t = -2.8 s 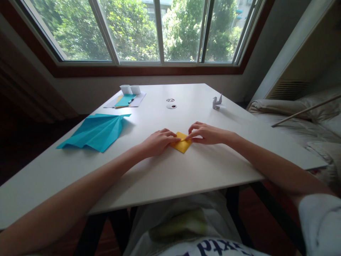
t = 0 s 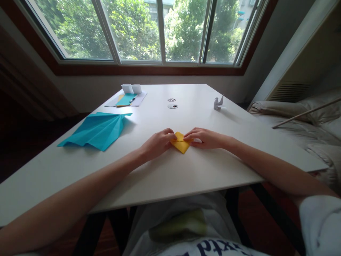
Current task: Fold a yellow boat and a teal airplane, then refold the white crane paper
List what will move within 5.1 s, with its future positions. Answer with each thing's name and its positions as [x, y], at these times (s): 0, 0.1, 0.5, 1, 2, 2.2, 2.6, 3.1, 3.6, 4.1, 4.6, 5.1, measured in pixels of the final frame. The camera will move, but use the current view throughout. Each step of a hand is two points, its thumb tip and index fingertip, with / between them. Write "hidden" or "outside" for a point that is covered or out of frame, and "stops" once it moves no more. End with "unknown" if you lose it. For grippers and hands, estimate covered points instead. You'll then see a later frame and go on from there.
yellow origami paper boat: [181, 143] [182, 142] [181, 135] [180, 133] [180, 138] [181, 138] [181, 138] [182, 144] stops
left hand: [172, 142]/[178, 139] [171, 141]/[176, 141] [170, 135]/[173, 135] [172, 137]/[172, 137] [173, 140]/[174, 133] [175, 142]/[178, 142] [177, 142]/[177, 135] [177, 143]/[177, 144] [178, 146]/[179, 147] [175, 148]/[178, 148] [171, 149]/[176, 148] [172, 146]/[176, 145]
right hand: [191, 145]/[183, 142] [192, 146]/[183, 142] [192, 140]/[186, 138] [190, 134]/[187, 130] [191, 138]/[186, 136] [191, 138]/[186, 136] [191, 138]/[185, 134] [192, 139]/[187, 141] [192, 144]/[187, 147] [192, 145]/[187, 146] [194, 143]/[192, 144] [185, 145]/[183, 140]

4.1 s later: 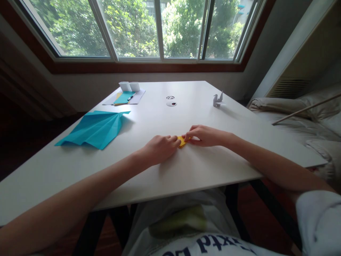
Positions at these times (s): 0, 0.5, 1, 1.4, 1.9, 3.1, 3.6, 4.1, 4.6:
yellow origami paper boat: [181, 142] [181, 141] [180, 141] [179, 140] [183, 123] [180, 128] [181, 127] [179, 132] [184, 129]
left hand: [173, 145]/[176, 145] [168, 146]/[174, 145] [170, 143]/[173, 142] [174, 136]/[172, 137] [174, 128]/[171, 124] [180, 128]/[177, 126] [176, 125]/[177, 123] [181, 136]/[174, 126] [183, 137]/[181, 137]
right hand: [190, 142]/[185, 143] [192, 139]/[190, 141] [183, 141]/[182, 136] [184, 142]/[183, 136] [187, 126]/[187, 123] [183, 132]/[181, 122] [187, 127]/[184, 122] [184, 129]/[181, 122] [187, 123]/[187, 124]

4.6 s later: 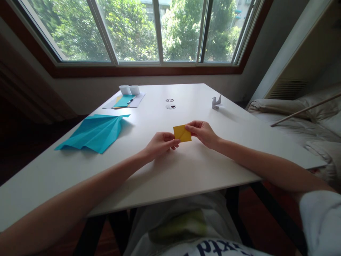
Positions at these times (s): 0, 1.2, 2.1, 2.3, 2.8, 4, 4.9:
yellow origami paper boat: [182, 134] [179, 139] [181, 138] [182, 132] [181, 130] [182, 136] [181, 142]
left hand: [181, 141]/[180, 141] [175, 134]/[174, 135] [176, 132]/[176, 132] [173, 128]/[172, 128] [175, 135]/[173, 127] [178, 142]/[177, 127] [170, 140]/[171, 140]
right hand: [185, 127]/[186, 129] [183, 134]/[181, 133] [188, 134]/[186, 135] [189, 130]/[187, 131] [189, 126]/[188, 126] [187, 133]/[186, 133] [194, 134]/[192, 134]

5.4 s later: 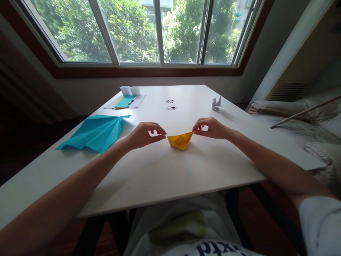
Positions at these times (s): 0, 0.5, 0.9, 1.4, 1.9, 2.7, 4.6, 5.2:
yellow origami paper boat: [180, 142] [179, 142] [183, 137] [222, 112] [230, 115] [227, 114] stops
large creased teal paper sheet: [96, 133] [96, 133] [96, 133] [96, 133] [96, 133] [96, 133] [100, 131] [154, 141]
left hand: [166, 137]/[166, 135] [165, 136]/[167, 135] [165, 134]/[166, 134] [163, 133]/[164, 133] [163, 133]/[164, 134] [163, 134]/[164, 135] [130, 124]/[122, 128] [162, 139]/[172, 138]
right hand: [195, 133]/[194, 132] [194, 136]/[190, 134] [197, 129]/[194, 130] [234, 107]/[232, 107] [243, 111]/[240, 111] [239, 111]/[237, 112] [201, 129]/[197, 133] [190, 139]/[183, 137]

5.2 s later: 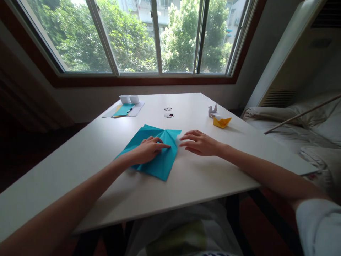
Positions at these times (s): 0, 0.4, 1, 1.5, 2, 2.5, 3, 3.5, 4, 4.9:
large creased teal paper sheet: [153, 151] [162, 159] [176, 167] [175, 169] [176, 170] [175, 163] [175, 154] [180, 154] [177, 154] [178, 150]
left hand: [161, 149]/[171, 147] [170, 151]/[179, 150] [175, 165]/[178, 147] [174, 157]/[178, 142] [169, 162]/[172, 141] [162, 160]/[162, 138] [166, 150]/[158, 147] [174, 150]/[174, 147] [175, 152]/[173, 139] [159, 149]/[154, 135]
right hand: [187, 149]/[180, 147] [186, 155]/[187, 155] [181, 152]/[183, 149] [180, 155]/[175, 141] [189, 161]/[182, 138] [189, 155]/[181, 137] [186, 149]/[183, 148] [185, 151]/[177, 144] [183, 158]/[176, 142] [195, 147]/[190, 135]

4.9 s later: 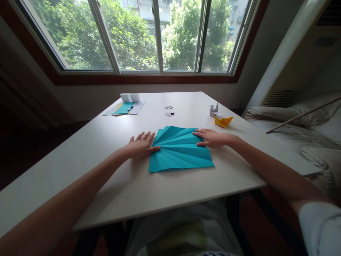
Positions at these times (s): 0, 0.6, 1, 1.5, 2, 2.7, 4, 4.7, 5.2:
large creased teal paper sheet: [180, 149] [181, 142] [180, 138] [183, 143] [185, 149] [182, 153] [180, 144] [180, 141] [175, 136]
left hand: [160, 147]/[154, 133] [159, 145]/[158, 138] [160, 140]/[158, 140] [160, 148]/[159, 148] [154, 149]/[163, 149] [165, 155]/[173, 156] [162, 156]/[168, 141] [161, 143]/[161, 146] [156, 127]/[156, 131]

